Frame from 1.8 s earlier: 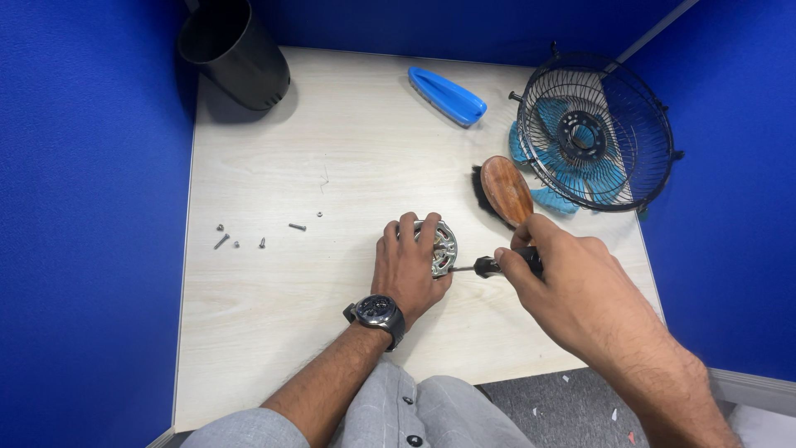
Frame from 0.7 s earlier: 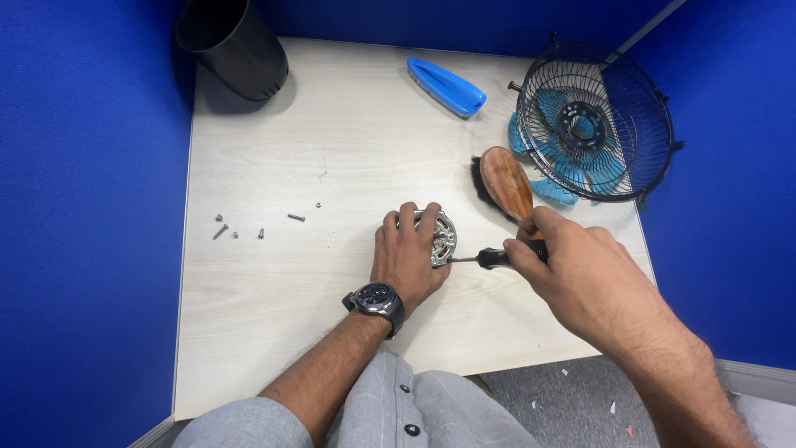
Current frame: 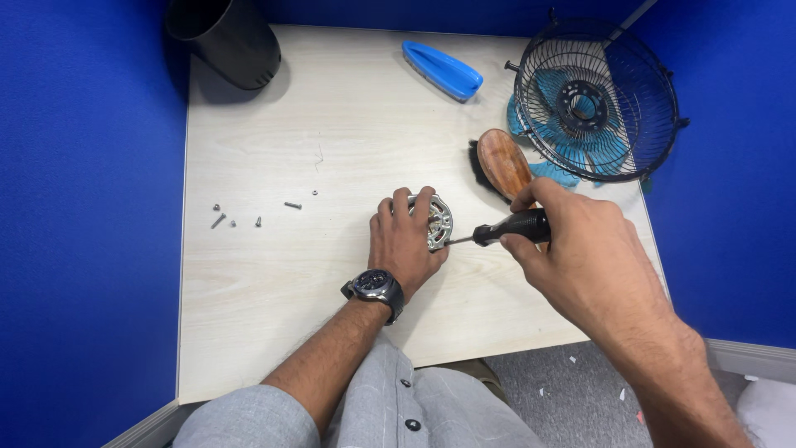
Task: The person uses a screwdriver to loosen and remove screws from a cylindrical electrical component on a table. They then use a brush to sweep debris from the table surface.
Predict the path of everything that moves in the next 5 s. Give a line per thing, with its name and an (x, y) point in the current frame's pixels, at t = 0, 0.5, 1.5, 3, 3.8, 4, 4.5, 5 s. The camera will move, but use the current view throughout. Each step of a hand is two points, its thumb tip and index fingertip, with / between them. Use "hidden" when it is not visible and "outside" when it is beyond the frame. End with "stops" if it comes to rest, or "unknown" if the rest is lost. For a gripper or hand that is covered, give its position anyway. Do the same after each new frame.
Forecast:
black-handled screwdriver: (500, 231) (511, 233) (508, 207) (518, 225) (505, 216) (507, 221) (495, 217) (504, 218)
right hand: (500, 237)/(523, 213) (509, 226)/(530, 219) (479, 207)/(512, 199) (521, 234)/(531, 216) (503, 216)/(521, 182) (508, 219)/(511, 155) (500, 187)/(527, 193) (491, 211)/(518, 195)

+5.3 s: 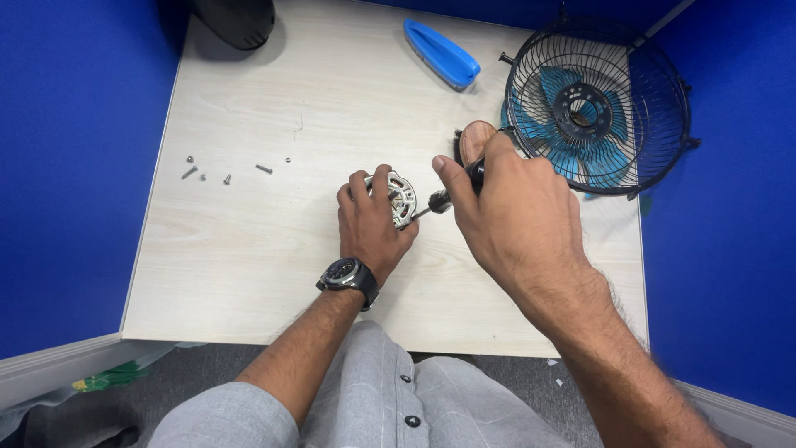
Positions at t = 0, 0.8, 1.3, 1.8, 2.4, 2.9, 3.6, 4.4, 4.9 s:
black-handled screwdriver: (448, 197) (441, 206) (451, 201) (442, 207) (466, 193) (448, 199) (446, 194) (450, 197) (451, 198)
left hand: (412, 224)/(386, 168) (415, 230)/(390, 170) (413, 236)/(392, 172) (407, 244)/(400, 175) (417, 237)/(394, 172) (412, 232)/(396, 170) stops
right hand: (440, 161)/(480, 165) (447, 216)/(440, 203) (447, 163)/(476, 166) (468, 200)/(447, 198) (446, 194)/(476, 160) (448, 212)/(447, 188) (457, 194)/(457, 184) (452, 175)/(474, 171) (453, 159)/(485, 164)

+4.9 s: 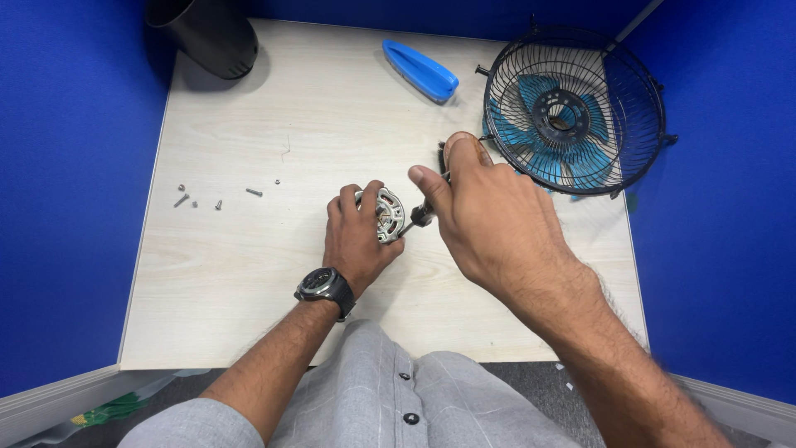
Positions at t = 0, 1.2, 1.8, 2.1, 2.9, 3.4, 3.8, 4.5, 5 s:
black-handled screwdriver: (425, 210) (426, 211) (429, 218) (419, 217) (412, 212) (416, 223) (418, 214) (412, 213) (416, 226)
right hand: (423, 172)/(456, 174) (425, 206)/(436, 200) (427, 182)/(469, 198) (416, 206)/(443, 174) (414, 220)/(422, 187) (413, 199)/(444, 176) (414, 217)/(431, 198) (406, 196)/(428, 194) (437, 233)/(404, 222)

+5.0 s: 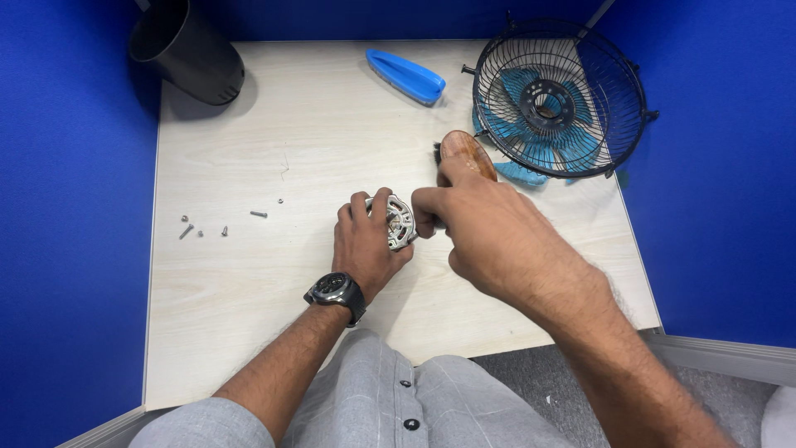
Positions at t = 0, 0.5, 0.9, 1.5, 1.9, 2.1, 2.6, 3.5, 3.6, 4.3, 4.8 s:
black-handled screwdriver: (438, 224) (443, 203) (431, 198) (441, 199) (439, 208) (438, 208) (438, 204) (430, 203) (431, 203) (437, 189) (443, 185)
right hand: (460, 229)/(425, 221) (419, 176)/(447, 149) (422, 191)/(444, 190) (435, 186)/(459, 177) (433, 174)/(455, 173) (434, 182)/(454, 181) (447, 210)/(434, 189) (437, 198)/(445, 189) (429, 202)/(441, 185) (410, 216)/(422, 186) (393, 201)/(406, 203)

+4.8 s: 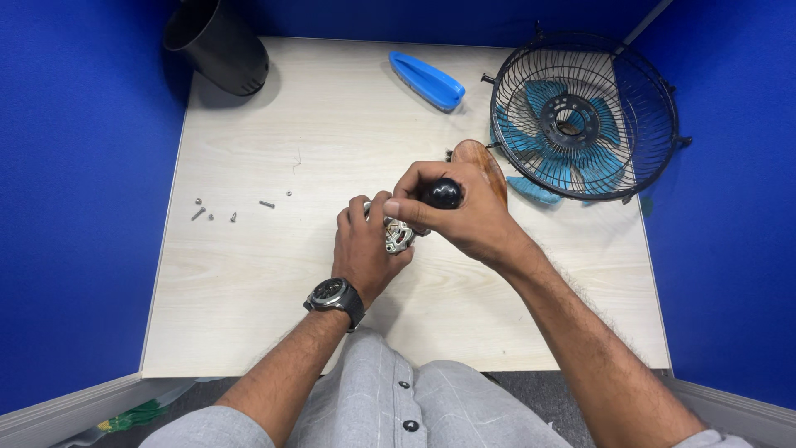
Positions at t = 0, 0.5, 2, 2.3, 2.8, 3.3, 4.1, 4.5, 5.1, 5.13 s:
black-handled screwdriver: (438, 198) (422, 201) (442, 208) (442, 213) (425, 225) (441, 226) (442, 228) (446, 228) (428, 221) (428, 221)
left hand: (409, 252)/(386, 195) (410, 257)/(380, 199) (400, 265)/(385, 201) (397, 268)/(388, 204) (394, 269)/(391, 204) (398, 269)/(381, 202) (390, 274)/(405, 205) (412, 262)/(382, 192) (409, 254)/(383, 196) (409, 255)/(383, 196)
right hand: (385, 209)/(400, 213) (373, 217)/(390, 219) (396, 207)/(404, 217) (394, 208)/(402, 219) (386, 204)/(391, 222) (401, 199)/(407, 219) (406, 226)/(418, 219) (419, 233)/(453, 221) (405, 222)/(442, 216) (406, 223)/(442, 217)

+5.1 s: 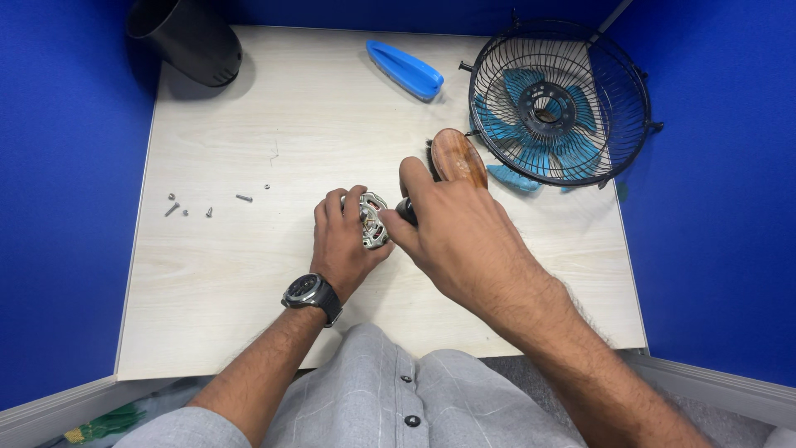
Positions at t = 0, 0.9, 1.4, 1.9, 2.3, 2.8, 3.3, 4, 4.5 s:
black-handled screwdriver: (405, 212) (411, 206) (384, 215) (403, 220) (402, 212) (408, 208) (408, 216) stops
right hand: (383, 214)/(420, 207) (399, 185)/(438, 163) (384, 234)/(392, 211) (395, 191)/(427, 195) (396, 223)/(403, 201) (393, 201)/(428, 199) (407, 221)/(418, 203) (405, 189)/(433, 182) (404, 226)/(419, 218)

